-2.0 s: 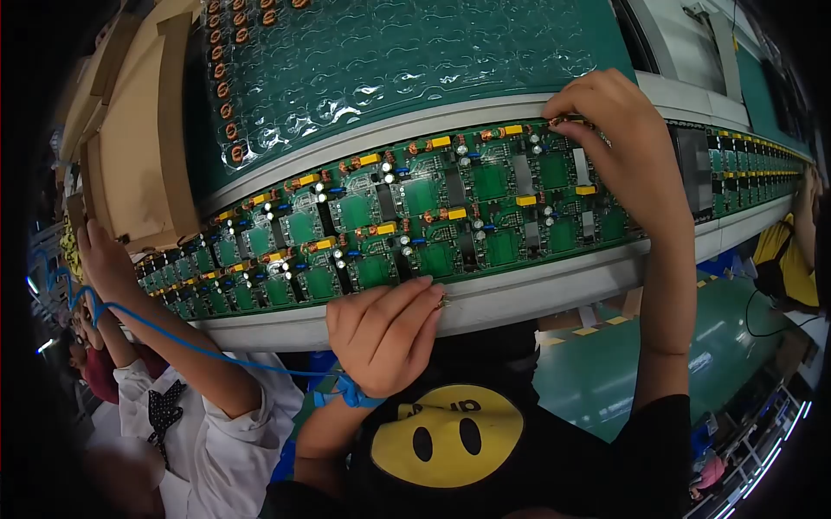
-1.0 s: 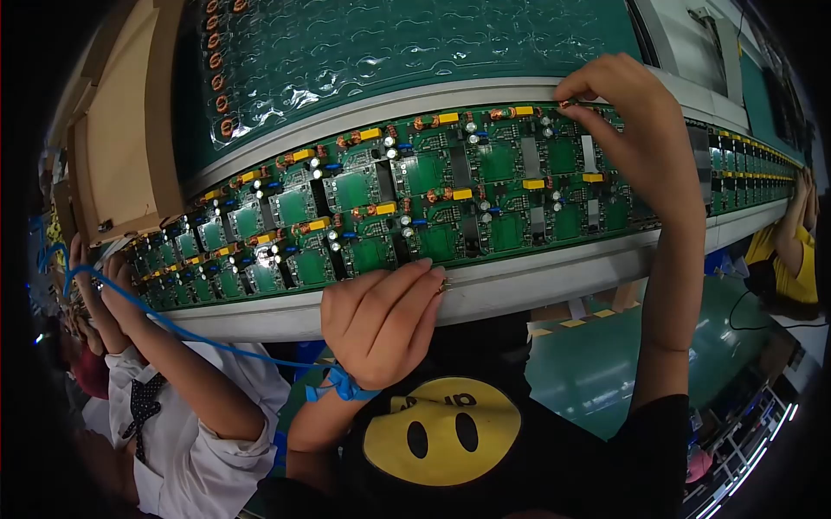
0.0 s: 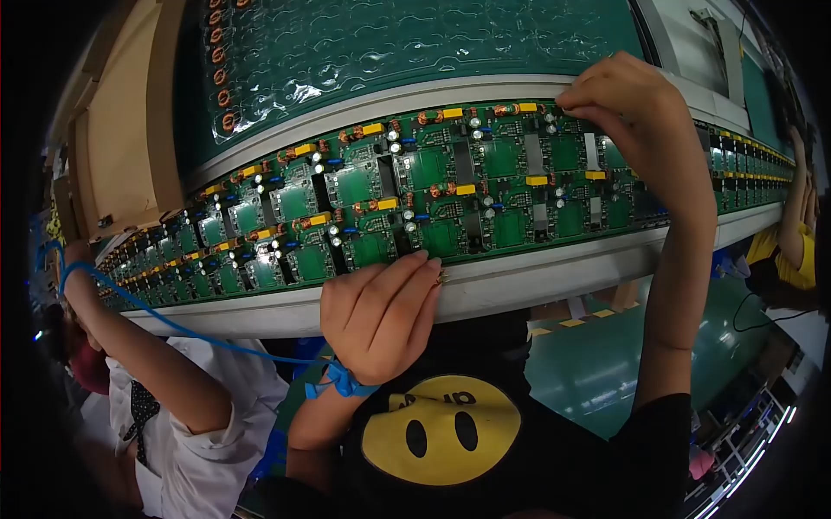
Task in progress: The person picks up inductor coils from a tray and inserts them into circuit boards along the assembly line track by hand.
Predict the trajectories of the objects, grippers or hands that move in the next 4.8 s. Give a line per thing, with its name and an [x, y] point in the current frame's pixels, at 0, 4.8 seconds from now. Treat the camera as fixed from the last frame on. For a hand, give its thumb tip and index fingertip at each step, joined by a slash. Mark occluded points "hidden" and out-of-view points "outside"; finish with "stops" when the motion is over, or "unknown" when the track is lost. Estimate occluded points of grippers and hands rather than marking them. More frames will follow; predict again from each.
copper inductor coil: [440, 276] [533, 185]
left hand: [421, 282]/[432, 263] [511, 182]/[535, 177]

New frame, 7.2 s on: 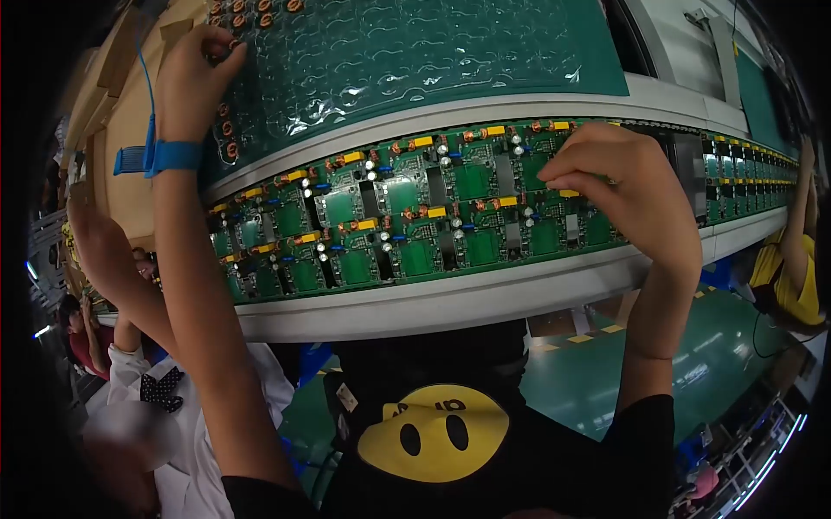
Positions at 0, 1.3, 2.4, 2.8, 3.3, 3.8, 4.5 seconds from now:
copper inductor coil: [235, 45] [285, 163] [506, 300] [507, 300] [507, 299] [506, 300] [490, 308]
left hand: [239, 46]/[226, 40] [275, 178]/[260, 155] [496, 308]/[491, 295] [496, 307]/[491, 295] [490, 308]/[490, 294] [494, 307]/[488, 295] [481, 318]/[480, 299]
right hand: [559, 180]/[553, 172] [567, 189]/[553, 175] [566, 181]/[555, 171] [566, 179]/[559, 169] [565, 185]/[557, 178] [570, 195]/[554, 182] [584, 63]/[574, 43]

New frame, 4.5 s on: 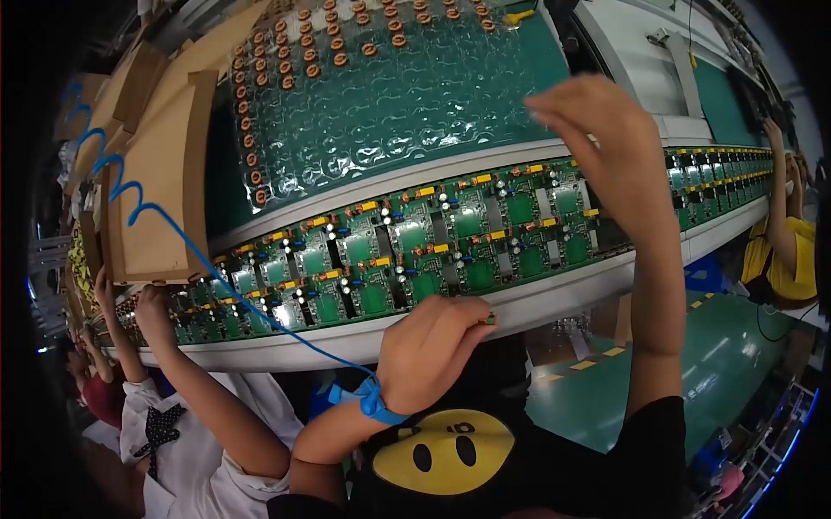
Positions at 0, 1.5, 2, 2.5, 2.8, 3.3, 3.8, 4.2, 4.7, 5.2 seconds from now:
copper inductor coil: hidden [641, 80] [639, 81] [632, 78] [633, 80] [628, 79] stops
left hand: [483, 329]/[481, 311] [561, 161]/[574, 152] [560, 160]/[573, 149] [558, 162]/[574, 151] [559, 161]/[577, 150] [561, 161]/[579, 151] [563, 161]/[576, 153] [567, 160]/[580, 154] [568, 160]/[584, 155] [573, 159]/[586, 157]
right hand: [544, 119]/[536, 105] [638, 105]/[648, 107] [637, 101]/[643, 102] [631, 98]/[637, 101] [633, 99]/[637, 102] [629, 100]/[634, 108] [626, 88]/[630, 87] [630, 94]/[634, 91] [632, 93]/[635, 89] [638, 100]/[641, 93]

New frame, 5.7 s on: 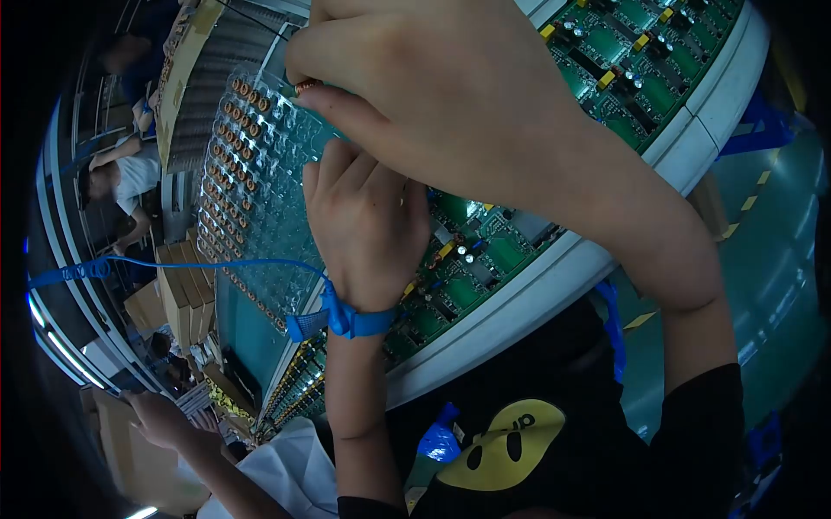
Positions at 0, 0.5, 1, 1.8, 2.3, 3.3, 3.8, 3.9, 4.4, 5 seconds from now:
copper inductor coil: [305, 86] [305, 86] [306, 86] [315, 58] outside [344, 137] [458, 226] stops
copper inductor coil: hidden hidden hidden hidden hidden [231, 281] [288, 357] [326, 373] [357, 375] [357, 374]
left hand: [410, 173]/[412, 163] [411, 180]/[410, 162] [412, 174]/[412, 157] [422, 181]/[418, 166] [368, 358]/[341, 347] [243, 288]/[233, 287] [291, 358]/[279, 362] [327, 373]/[315, 378] [362, 378]/[349, 383] [362, 377]/[349, 381]
right hand: [362, 61]/[358, 44] [374, 58]/[366, 37] [378, 53]/[366, 32] [363, 56]/[344, 33] [392, 3]/outside [351, 137]/[344, 121] [466, 223]/[446, 219] stops

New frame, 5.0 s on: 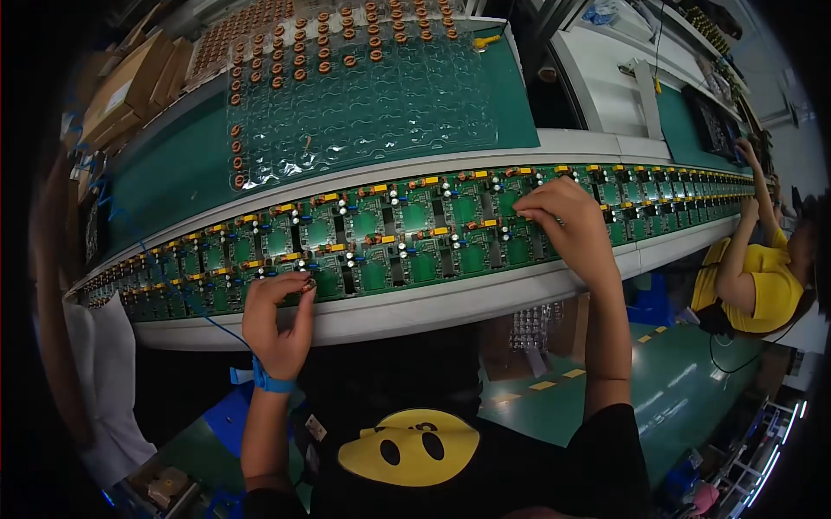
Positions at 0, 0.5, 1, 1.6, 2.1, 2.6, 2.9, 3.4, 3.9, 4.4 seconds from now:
copper inductor coil: [309, 283] [310, 283] [309, 283] [309, 283] [310, 284] [310, 282] [310, 282] [287, 267] [254, 130] [283, 108]
clear plastic coil tray: [356, 93] [356, 93] [356, 93] [356, 93] [356, 93] [356, 93] [356, 93] [356, 93] [360, 81] [397, 68]
right hand: [527, 214]/[523, 205] [529, 218]/[523, 210] [532, 220]/[523, 214] [539, 223]/[521, 214] [534, 227]/[521, 213] [534, 230]/[521, 216] [535, 225]/[522, 217] [495, 73]/[512, 56] [479, 58]/[495, 44] [515, 42]/[520, 25]

